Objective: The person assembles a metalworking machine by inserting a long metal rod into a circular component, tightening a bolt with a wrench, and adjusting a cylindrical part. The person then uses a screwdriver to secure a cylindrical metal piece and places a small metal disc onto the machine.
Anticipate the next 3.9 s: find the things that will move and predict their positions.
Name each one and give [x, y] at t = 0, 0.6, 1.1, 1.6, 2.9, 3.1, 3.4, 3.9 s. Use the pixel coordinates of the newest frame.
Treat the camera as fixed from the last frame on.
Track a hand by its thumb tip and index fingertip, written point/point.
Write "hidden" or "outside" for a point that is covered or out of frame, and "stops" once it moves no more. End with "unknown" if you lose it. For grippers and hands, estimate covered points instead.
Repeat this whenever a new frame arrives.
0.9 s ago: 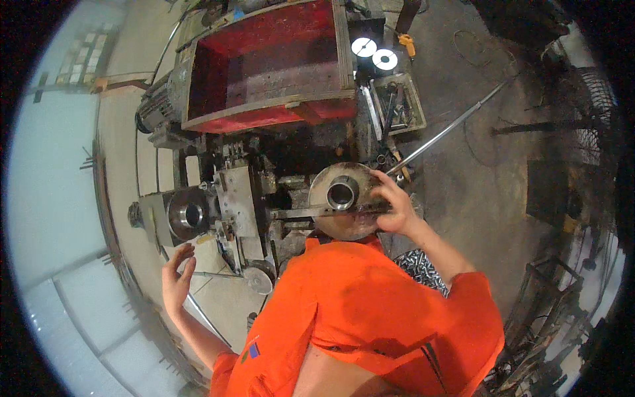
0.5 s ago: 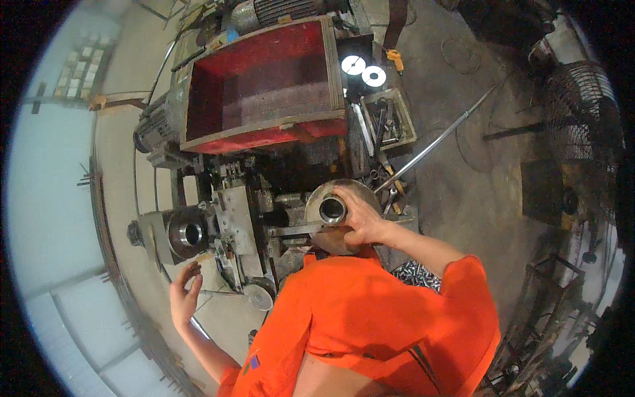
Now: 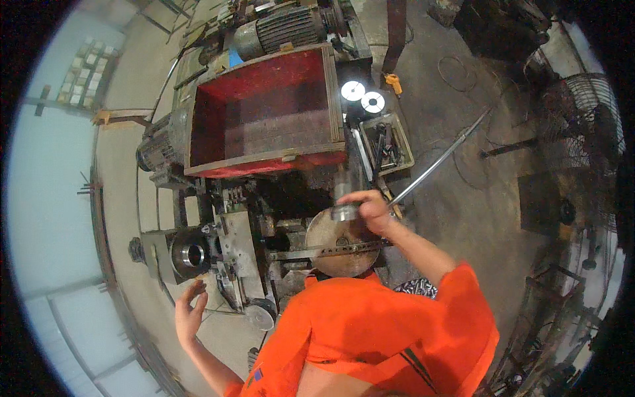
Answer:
slotted steel collet: [344, 198] [406, 97] [387, 96] [386, 91] [386, 91] [386, 91] [386, 91] hidden
steel collet with wide bore: [372, 102] [372, 102] [372, 102] [371, 98] [407, 196] [403, 198] [402, 201] [419, 212]
steel collet with narrow bore: [352, 92] [352, 92] [352, 92] [355, 92] hidden hidden hidden [376, 85]
left hand: [203, 295]/[199, 283] [192, 232]/[191, 213] [314, 100]/[321, 87] [352, 85]/[359, 80] [348, 114]/[353, 94] [344, 112]/[348, 98] [352, 113]/[356, 99] [360, 96]/[353, 71]
right hand: [361, 212]/[342, 202] [409, 89]/[401, 85] [390, 89]/[385, 93] [368, 122]/[362, 99] [427, 200]/[411, 183] [420, 201]/[409, 183] [419, 204]/[410, 188] [441, 210]/[424, 198]

